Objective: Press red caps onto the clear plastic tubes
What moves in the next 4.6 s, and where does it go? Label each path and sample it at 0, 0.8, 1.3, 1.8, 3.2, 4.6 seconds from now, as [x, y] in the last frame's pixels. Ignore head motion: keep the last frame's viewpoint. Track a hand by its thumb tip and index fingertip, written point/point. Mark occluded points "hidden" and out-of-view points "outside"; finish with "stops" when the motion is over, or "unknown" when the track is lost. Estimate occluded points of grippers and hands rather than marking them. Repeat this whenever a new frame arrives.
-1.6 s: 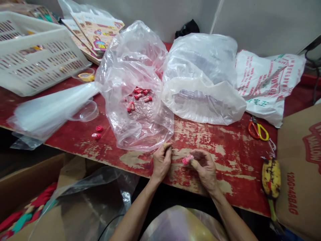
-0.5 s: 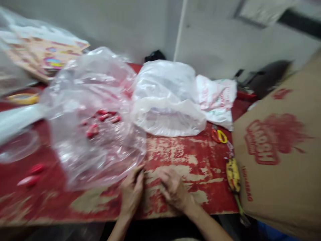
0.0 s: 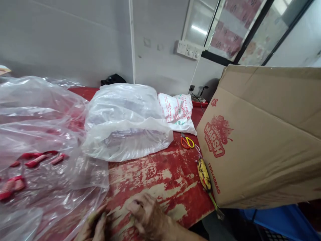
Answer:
clear tube with red cap: hidden [133, 208] [141, 195] [132, 205] hidden [161, 169]
red cap with pink insert: hidden hidden hidden hidden outside [73, 199]
right hand: [135, 214]/[126, 209] [138, 211]/[129, 204] [148, 190]/[151, 178] [141, 205]/[135, 192] [160, 170]/[157, 163] [125, 167]/[126, 163]

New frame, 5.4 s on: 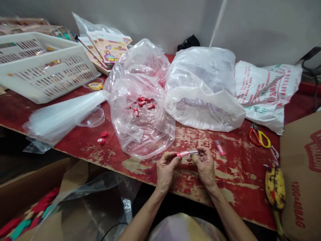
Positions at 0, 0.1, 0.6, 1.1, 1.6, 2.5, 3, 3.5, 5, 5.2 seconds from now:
red cap with pink insert: [181, 155] [181, 154] [186, 155] [195, 153] [196, 156] [199, 161] [195, 157] [195, 157] [196, 157] [213, 157]
clear plastic tube: [192, 153] [191, 153] [195, 157] hidden hidden [204, 157] [201, 158] [200, 160] hidden [218, 153]
left hand: [179, 156]/[177, 153] [178, 156]/[177, 152] [184, 157]/[184, 151] [174, 153]/[176, 147] [154, 146]/[156, 141] [156, 146]/[158, 145] stops
right hand: [191, 154]/[196, 149] [191, 154]/[197, 150] [194, 159]/[200, 154] [197, 157]/[196, 147] [194, 158]/[193, 147] [205, 156]/[206, 148] [197, 161]/[198, 154] [195, 160]/[194, 153] [198, 160]/[200, 151] [218, 154]/[218, 147]

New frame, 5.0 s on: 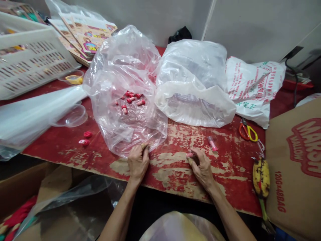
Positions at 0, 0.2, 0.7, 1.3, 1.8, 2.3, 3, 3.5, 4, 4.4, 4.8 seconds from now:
red cap with pink insert: [190, 155] [206, 155] [199, 158] [198, 153] [198, 155] [200, 154] [201, 151] [203, 150] [202, 151] [208, 152] [205, 150]
clear plastic tube: hidden [211, 150] [205, 154] [205, 152] [205, 151] [206, 154] hidden hidden [208, 151] [213, 149] [210, 151]
right hand: [192, 158]/[193, 149] [211, 151]/[211, 143] [207, 156]/[209, 146] [199, 157]/[198, 147] [205, 154]/[208, 145] [204, 157]/[204, 149] [205, 155]/[202, 146] [204, 154]/[204, 144] [205, 154]/[209, 145] [218, 152]/[221, 145] [206, 154]/[206, 149]

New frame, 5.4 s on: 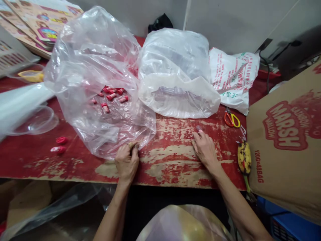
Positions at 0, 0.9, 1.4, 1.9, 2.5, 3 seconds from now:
red cap with pink insert: [198, 141] [205, 142] stops
left hand: [137, 145]/[139, 143] [137, 145]/[138, 144] [136, 146]/[138, 142] [133, 146]/[136, 142] [149, 176]/[152, 173] [147, 179]/[155, 179]
right hand: [196, 141]/[193, 134] [188, 159]/[179, 155] [184, 147]/[177, 143] [183, 141]/[177, 136] [186, 152]/[181, 147] [169, 170]/[162, 166]

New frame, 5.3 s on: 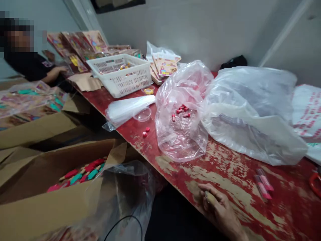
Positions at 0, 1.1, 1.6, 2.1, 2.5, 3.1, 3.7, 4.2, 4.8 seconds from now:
red cap with pink insert: hidden hidden [189, 138] [183, 135] [184, 133] [206, 159] [217, 172] [227, 180] [226, 176]
clear plastic tube: hidden hidden hidden hidden [218, 126] [224, 165] [229, 179] [237, 183] [238, 183]

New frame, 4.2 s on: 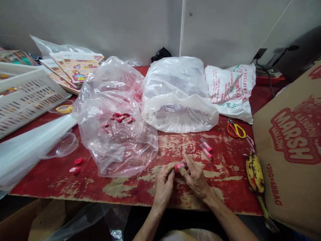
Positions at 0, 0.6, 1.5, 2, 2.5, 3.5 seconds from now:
red cap with pink insert: [179, 167] [178, 164] [186, 167] [186, 165] [188, 159] [195, 154]
clear plastic tube: [185, 165] [186, 164] [189, 162] [191, 159] [192, 159] [197, 155]
left hand: [175, 171]/[178, 164] [140, 160]/[141, 154] [140, 159]/[142, 156] [140, 160]/[143, 156] [139, 160]/[141, 156] [174, 170]/[180, 165]
right hand: [182, 168]/[182, 152] [180, 166]/[175, 155] [190, 158]/[187, 152] [193, 160]/[195, 153] [190, 163]/[189, 154] [192, 157]/[194, 145]

